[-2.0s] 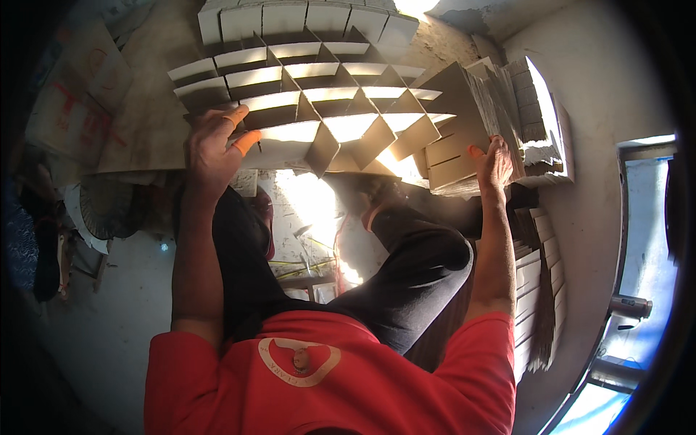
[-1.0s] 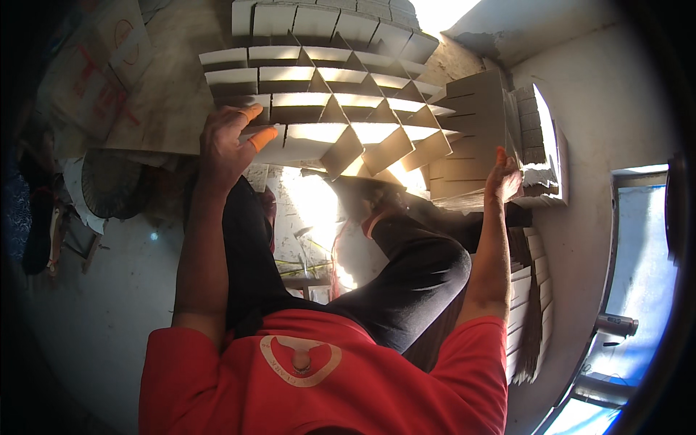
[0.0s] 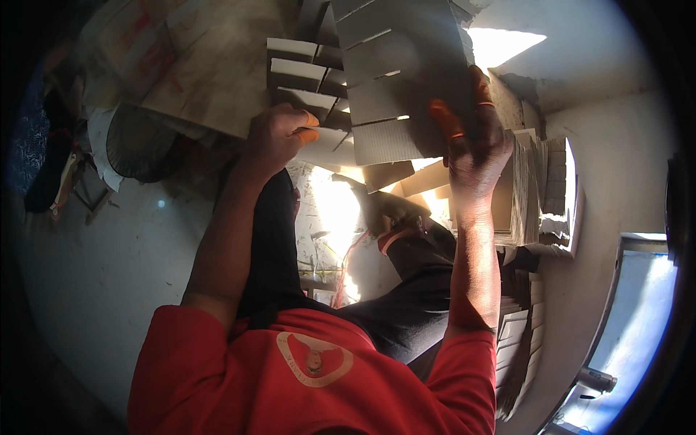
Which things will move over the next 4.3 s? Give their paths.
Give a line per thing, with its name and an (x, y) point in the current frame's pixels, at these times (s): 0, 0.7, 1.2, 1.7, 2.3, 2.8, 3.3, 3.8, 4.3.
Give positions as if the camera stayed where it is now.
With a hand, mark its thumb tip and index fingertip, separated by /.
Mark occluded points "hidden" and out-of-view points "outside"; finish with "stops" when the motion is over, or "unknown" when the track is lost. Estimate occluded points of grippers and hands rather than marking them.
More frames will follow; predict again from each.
cardboard divider grid: (332, 103) (326, 108) (390, 116) (385, 106) (384, 120) (418, 111) (536, 312) (492, 363) (505, 364)
short slotted cardboard sheet: (402, 71) (378, 82) (348, 71) (336, 79) (328, 110) hidden hidden hidden hidden
left hand: (313, 136)/(315, 121) (314, 135)/(318, 119) (316, 134)/(321, 120) (317, 132)/(322, 117) (318, 123)/(344, 75) (277, 85)/(286, 66) (496, 319)/(517, 321) (412, 235)/(439, 233) (359, 208)/(381, 199)
right hand: (436, 106)/(471, 70) (414, 105)/(434, 63) (368, 120)/(378, 68) (354, 141)/(348, 106) (400, 104)/(419, 100) (356, 184)/(391, 175) (520, 344)/(520, 337) (478, 398)/(479, 394) (499, 374)/(494, 374)

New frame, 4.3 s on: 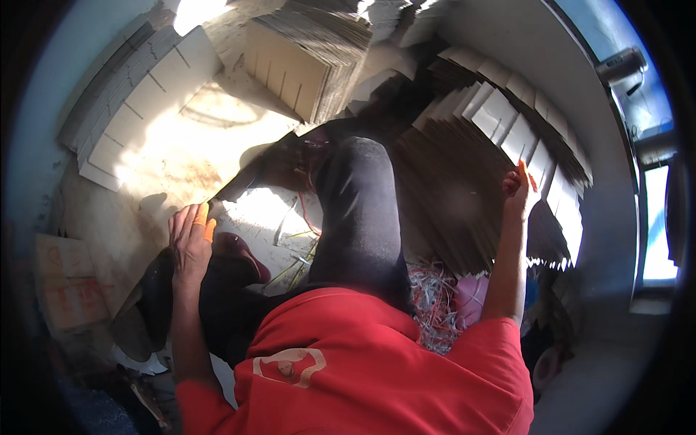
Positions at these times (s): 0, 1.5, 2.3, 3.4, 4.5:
short slotted cardboard sheet: (283, 71) (206, 14) (198, 32) (184, 54) (185, 38)
long slotted cardboard strip: hidden (150, 112) (154, 134) (158, 133) (183, 129)
left hand: (209, 221)/(203, 204) (156, 77)/(156, 67) (180, 99)/(182, 99) (195, 102)/(193, 101) (157, 76)/(161, 70)
right hand: (523, 161)/(519, 166) (240, 29)/(249, 17) (232, 48)/(230, 24) (222, 80)/(214, 38) (221, 66)/(206, 36)

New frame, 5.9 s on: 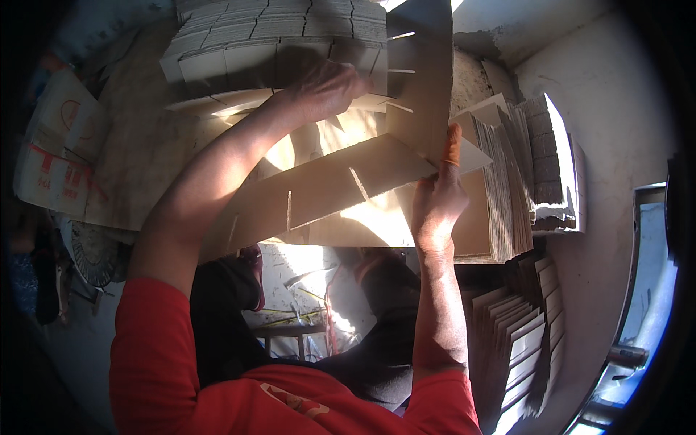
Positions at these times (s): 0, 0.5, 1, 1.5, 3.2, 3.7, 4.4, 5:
short slotted cardboard sheet: (420, 82) (414, 78) (410, 73) (411, 75) (394, 93) (409, 89) stops
long slotted cardboard strip: (332, 187) (333, 186) (334, 190) (329, 193) (323, 210) (331, 216) stops
long slotted cardboard strip: (294, 100) (313, 115) (327, 144) (324, 147) (317, 175) stops
long slotted cardboard strip: (277, 63) (277, 63) (279, 75) (280, 80) (300, 103) (318, 119) stops
long slotted cardboard strip: hidden hidden hidden hidden (279, 62) (283, 74) (300, 84) (299, 83)
left hand: (345, 89)/(350, 90) (372, 130)/(372, 127) (340, 56)/(342, 36) (333, 59)/(339, 59) (352, 102)/(352, 93) (343, 49)/(342, 34) (330, 59)/(330, 60) (335, 61)/(332, 61)
right hand: (425, 166)/(458, 126) (413, 169)/(444, 130) (420, 168)/(447, 124) (425, 174)/(446, 128) (416, 191)/(428, 143) (425, 193)/(440, 146) (426, 199)/(444, 149) (425, 192)/(440, 148)

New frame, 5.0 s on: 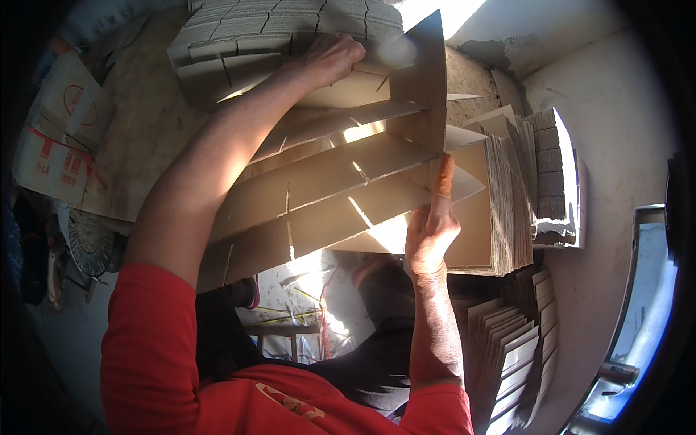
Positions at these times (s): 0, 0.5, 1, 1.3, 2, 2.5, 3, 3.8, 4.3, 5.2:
short slotted cardboard sheet: (420, 92) (408, 124) (408, 135) (415, 164) (421, 173) hidden hidden hidden hidden hidden
long slotted cardboard strip: (332, 223) (327, 204) (316, 225) (324, 238) hidden hidden hidden hidden hidden hidden
cardboard divider grid: hidden hidden (319, 149) (324, 157) (309, 163) (298, 153) (289, 156) (282, 152) (284, 143) (289, 150)
short slotted cardboard sheet: (472, 207) (472, 207) (472, 207) (472, 207) (489, 192) (447, 161) (408, 162) (391, 154) (387, 144) (355, 152)
left hand: (348, 62)/(345, 61) (359, 83)/(356, 74) (295, 138)/(301, 97) (253, 238)/(258, 212) (291, 201)/(286, 183) (284, 197)/(281, 190) (292, 200)/(285, 196) (292, 194)/(289, 190) (296, 192)/(293, 188) (301, 192)/(296, 188)
right hand: (431, 201)/(450, 159) (423, 196)/(431, 151) (429, 203)/(432, 171) (477, 218)/(498, 207) (514, 215)/(512, 227) (508, 194)/(534, 154) (470, 186)/(500, 136) (457, 175)/(478, 128) (449, 175)/(468, 130) (399, 195)/(410, 132)

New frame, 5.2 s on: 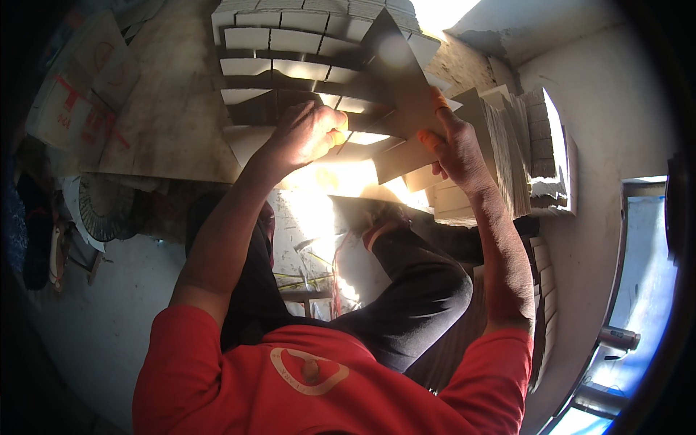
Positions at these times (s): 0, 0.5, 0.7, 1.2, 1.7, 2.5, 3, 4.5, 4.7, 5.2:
short slotted cardboard sheet: hidden hidden hidden (424, 129) (434, 130) hidden hidden hidden (433, 115) (440, 140)
cardboard divider grid: (332, 100) (338, 106) (338, 107) (346, 116) (353, 118) (311, 110) (309, 111) (321, 115) (328, 116) (353, 125)
short slotted cardboard sheet: (400, 92) (396, 99) (391, 102) (384, 124) (389, 125) hidden hidden hidden (390, 124) (397, 139)
short slotted cardboard sheet: hidden (472, 150) (472, 150) (472, 150) (491, 139) (382, 80) (365, 86) (325, 95) (322, 109) (344, 129)
left hand: (341, 136)/(335, 132) (340, 139)/(337, 131) (324, 108)/(322, 97) (311, 115)/(309, 102) (294, 117)/(292, 93) (297, 143)/(306, 135) (298, 141)/(297, 140) (300, 140)/(300, 138) (303, 142)/(302, 140) (303, 148)/(303, 121)
right hand: (424, 136)/(431, 90) (419, 154)/(432, 106) (410, 160)/(420, 111) (476, 163)/(493, 147) (504, 174)/(515, 176) (444, 112)/(464, 78) (429, 110)/(439, 74) (369, 139)/(367, 104) (364, 156)/(363, 109) (484, 169)/(504, 157)

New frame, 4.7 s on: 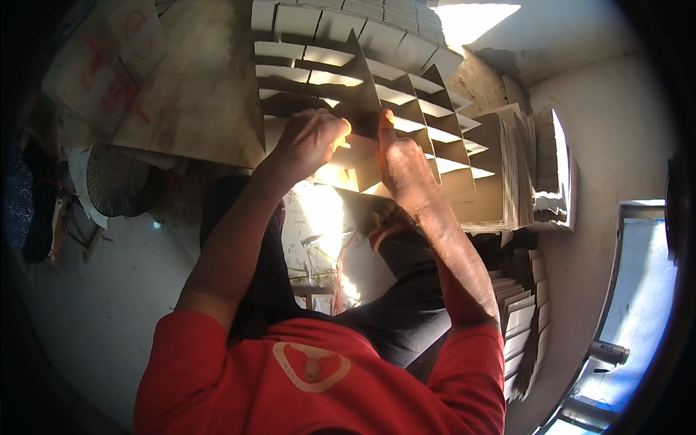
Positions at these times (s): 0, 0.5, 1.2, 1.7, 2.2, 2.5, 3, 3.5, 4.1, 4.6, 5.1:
short slotted cardboard sheet: (452, 125) (464, 153) hidden hidden hidden hidden hidden hidden hidden hidden hidden
cardboard divider grid: (364, 114) (385, 126) (372, 120) (320, 104) (310, 102) (309, 102) (342, 117) (356, 114) (350, 109) (350, 116) (366, 154)
short slotted cardboard sheet: (419, 128) (424, 144) (418, 145) hidden hidden hidden hidden hidden hidden hidden hidden
short slotted cardboard sheet: (364, 107) (380, 128) (371, 129) hidden hidden hidden hidden hidden hidden hidden hidden
short slotted cardboard sheet: (486, 174) (486, 174) (541, 137) (380, 79) (364, 76) (357, 78) (336, 81) (318, 86) (319, 118) hidden hidden
left hand: (338, 136)/(337, 134) (336, 142)/(340, 116) (302, 139)/(307, 114) (304, 133)/(309, 121) (307, 131)/(311, 120) (309, 130)/(313, 119) (307, 132)/(313, 121) (307, 129)/(314, 118) (312, 132)/(319, 104) (311, 116)/(326, 77) (269, 135)/(271, 121)
right hand: (390, 156)/(394, 112) (496, 179)/(514, 170) (542, 182)/(552, 183) (431, 113)/(455, 77) (417, 97)/(433, 60) (404, 102)/(417, 69) (383, 106)/(392, 66) (344, 116)/(343, 68) (371, 94)/(391, 74) (346, 142)/(366, 87) (330, 144)/(325, 140)

